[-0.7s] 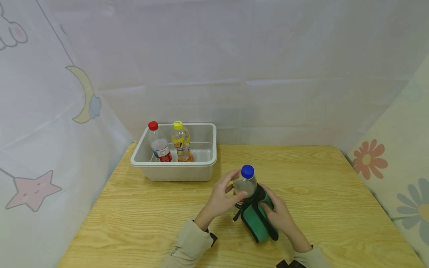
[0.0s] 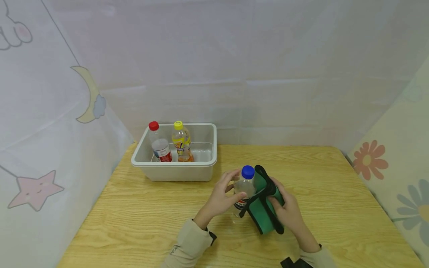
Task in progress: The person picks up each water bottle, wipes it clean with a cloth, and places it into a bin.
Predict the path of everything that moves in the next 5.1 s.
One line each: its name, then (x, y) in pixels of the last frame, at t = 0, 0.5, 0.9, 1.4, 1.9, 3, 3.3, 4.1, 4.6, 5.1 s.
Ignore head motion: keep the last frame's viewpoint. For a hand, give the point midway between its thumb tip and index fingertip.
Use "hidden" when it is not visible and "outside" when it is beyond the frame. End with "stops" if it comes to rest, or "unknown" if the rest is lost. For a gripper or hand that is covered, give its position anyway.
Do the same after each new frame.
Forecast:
right hand: (274, 188) (275, 183) (273, 185) (268, 187) (265, 191) (272, 188) (273, 185) (272, 184) stops

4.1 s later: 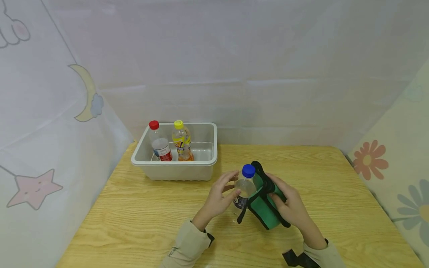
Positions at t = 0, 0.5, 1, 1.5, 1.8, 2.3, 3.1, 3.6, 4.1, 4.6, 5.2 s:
clear plastic bottle with blue cap: (244, 191) (244, 191) (244, 191) (243, 191) (243, 191) (245, 192) (244, 192) (244, 192) (242, 190) (231, 177) (217, 155)
green cloth with black trim: (265, 199) (266, 199) (265, 197) (264, 201) (263, 205) (271, 209) (304, 219) (303, 225) (304, 227) stops
left hand: (245, 181) (247, 182) (248, 184) (247, 183) (247, 183) (248, 183) (248, 184) (247, 183) (243, 182) (230, 168) (214, 145)
right hand: (273, 184) (271, 185) (270, 182) (267, 183) (264, 186) (271, 191) (305, 200) (301, 207) (296, 213) (290, 216) (265, 194)

